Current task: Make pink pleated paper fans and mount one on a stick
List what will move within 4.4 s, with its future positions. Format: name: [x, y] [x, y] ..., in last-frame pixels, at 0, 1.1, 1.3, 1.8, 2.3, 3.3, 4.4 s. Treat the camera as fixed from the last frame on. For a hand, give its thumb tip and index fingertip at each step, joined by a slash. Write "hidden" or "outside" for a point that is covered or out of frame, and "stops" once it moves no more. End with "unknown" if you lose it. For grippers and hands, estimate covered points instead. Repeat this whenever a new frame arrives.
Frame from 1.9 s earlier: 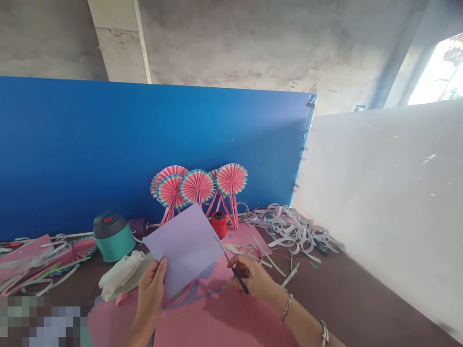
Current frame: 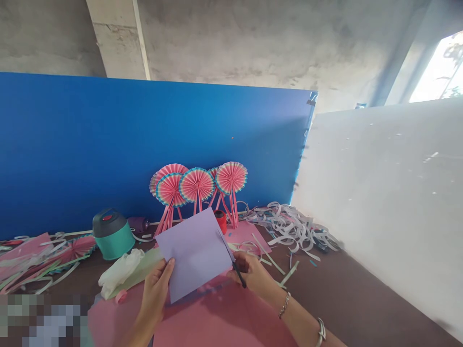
lavender paper sheet: [194, 254] [197, 255] [202, 258] [203, 258] [203, 259] [208, 264] [212, 268]
black-handled scissors: [234, 263] [235, 263] [236, 260] [236, 259] [237, 259] [238, 257] [240, 253]
left hand: [178, 259]/[178, 268] [181, 261]/[181, 271] [183, 262]/[185, 268] [185, 264]/[189, 266] [184, 263]/[188, 265] [190, 266]/[190, 276] [194, 268]/[193, 281]
right hand: [225, 276]/[229, 266] [229, 276]/[230, 268] [231, 273]/[231, 264] [235, 275]/[232, 265] [234, 274]/[233, 265] [233, 268]/[232, 259] [232, 264]/[230, 256]

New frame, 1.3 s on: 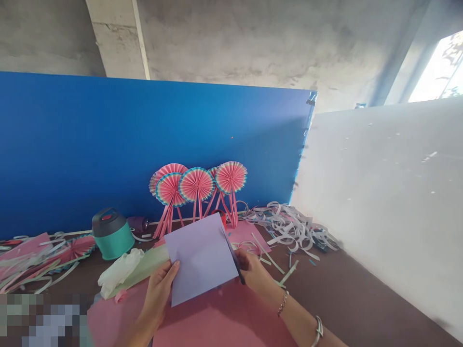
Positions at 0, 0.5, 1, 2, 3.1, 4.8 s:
lavender paper sheet: [201, 257] [202, 258] [202, 258] [207, 263] [211, 267] [163, 253]
black-handled scissors: [235, 259] [236, 258] [236, 258] [238, 256] [239, 252] [257, 246]
left hand: [183, 261]/[184, 268] [184, 263]/[188, 265] [184, 263]/[188, 264] [190, 266]/[190, 276] [194, 268]/[192, 281] [162, 259]/[146, 243]
right hand: [230, 272]/[230, 264] [234, 274]/[231, 264] [234, 273]/[232, 264] [233, 267]/[232, 259] [232, 263]/[230, 256] [261, 252]/[260, 249]

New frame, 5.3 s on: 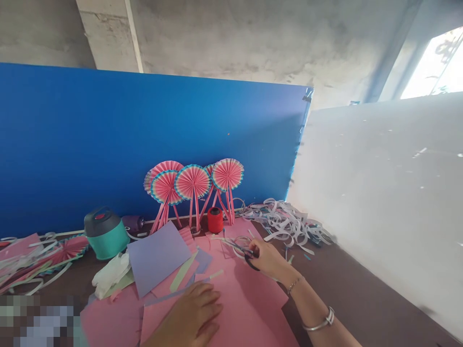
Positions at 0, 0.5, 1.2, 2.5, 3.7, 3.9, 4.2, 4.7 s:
black-handled scissors: [246, 253] [253, 260] stops
thin lavender paper strip: hidden [239, 252] [237, 251] [220, 278] [213, 285] stops
short pale green strip: [215, 275] [215, 275] [215, 275] [208, 283] hidden hidden hidden hidden
left hand: [218, 325]/[227, 315] [217, 326]/[221, 334] [216, 321]/[222, 328] [201, 281]/[206, 290] [198, 297]/[205, 312] [199, 296]/[204, 310] [199, 297]/[203, 310] [197, 299]/[206, 301]
right hand: [250, 258]/[251, 254] [248, 256]/[248, 262] [241, 255]/[239, 258] [239, 267]/[237, 274] [229, 279]/[228, 284] stops

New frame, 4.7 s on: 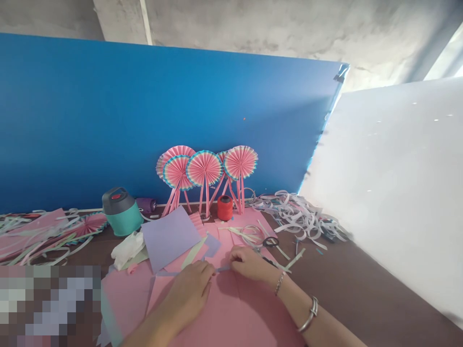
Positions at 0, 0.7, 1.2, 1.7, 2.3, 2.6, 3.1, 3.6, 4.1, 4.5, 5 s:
thin lavender paper strip: [223, 269] [223, 268] [224, 268] [223, 269] [224, 269] [224, 268] [219, 261] [220, 260] [217, 259] [221, 265] [228, 261]
left hand: [206, 279]/[215, 282] [202, 285]/[220, 278] [203, 285]/[221, 276] [204, 284]/[220, 276] [203, 287]/[219, 276] [205, 284]/[219, 274] [214, 266]/[217, 255] [214, 263]/[216, 271] [209, 261]/[213, 265] [212, 265]/[211, 272] [220, 273]/[220, 279]
right hand: [236, 267]/[236, 269] [235, 266]/[235, 270] [240, 265]/[238, 268] [239, 266]/[238, 268] [239, 267]/[238, 268] [239, 267]/[238, 269] [234, 253]/[233, 258] [232, 258]/[230, 262] [252, 229]/[247, 232] [252, 234]/[251, 226] [246, 259]/[242, 260]

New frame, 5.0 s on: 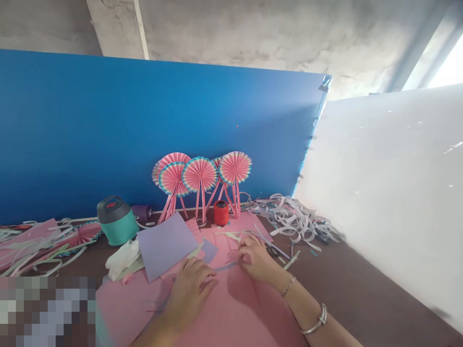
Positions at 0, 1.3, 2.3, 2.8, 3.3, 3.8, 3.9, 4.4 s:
large pink paper sheet: [209, 313] [219, 322] stops
thin lavender paper strip: [224, 266] hidden [244, 266] [244, 266] [244, 266] [244, 266] [244, 266] [235, 268]
short pale green strip: hidden [205, 252] [195, 279] stops
left hand: [216, 279]/[217, 285] [199, 254]/[198, 254] [178, 279]/[179, 285] [176, 280]/[178, 286] [174, 282]/[178, 286] [175, 283]/[177, 286] stops
right hand: [243, 264]/[239, 265] [214, 256]/[212, 258] [213, 273]/[206, 274] [214, 274]/[207, 273] [214, 274]/[207, 273] [216, 276]/[207, 273] [216, 276]/[207, 272] [219, 271]/[222, 259]

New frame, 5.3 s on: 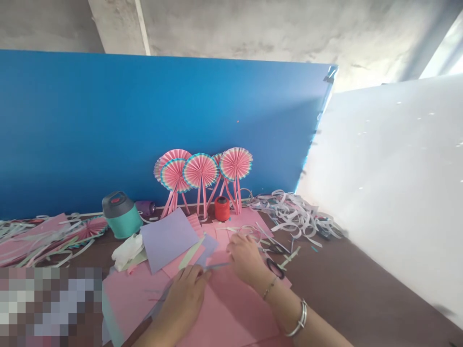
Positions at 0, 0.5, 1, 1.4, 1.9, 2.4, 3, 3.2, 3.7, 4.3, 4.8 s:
thin lavender paper strip: [219, 265] [229, 267] [229, 265] [229, 265] [224, 267] [223, 267] [223, 268] [224, 268] [224, 268] [230, 267] [232, 267]
pale green strip: [233, 229] [229, 227] [222, 224] [219, 228] [225, 264] [224, 265] [224, 266] [224, 266] [225, 267] [231, 266] [234, 265]
left hand: [198, 287]/[213, 277] [194, 291]/[214, 281] [204, 288]/[213, 293] [204, 289]/[218, 284] [208, 284]/[221, 282] [207, 284]/[220, 283] [206, 284]/[219, 285] [207, 284]/[219, 284] [213, 283]/[221, 287] [211, 286]/[223, 277] [212, 285]/[223, 278]
right hand: [232, 255]/[228, 257] [233, 230]/[232, 232] [227, 228]/[226, 229] [226, 228]/[224, 230] [235, 259]/[230, 263] [233, 261]/[228, 262] [234, 263]/[229, 263] [235, 263]/[229, 264] [235, 264]/[228, 264] [250, 263]/[244, 264] [254, 264]/[249, 265]

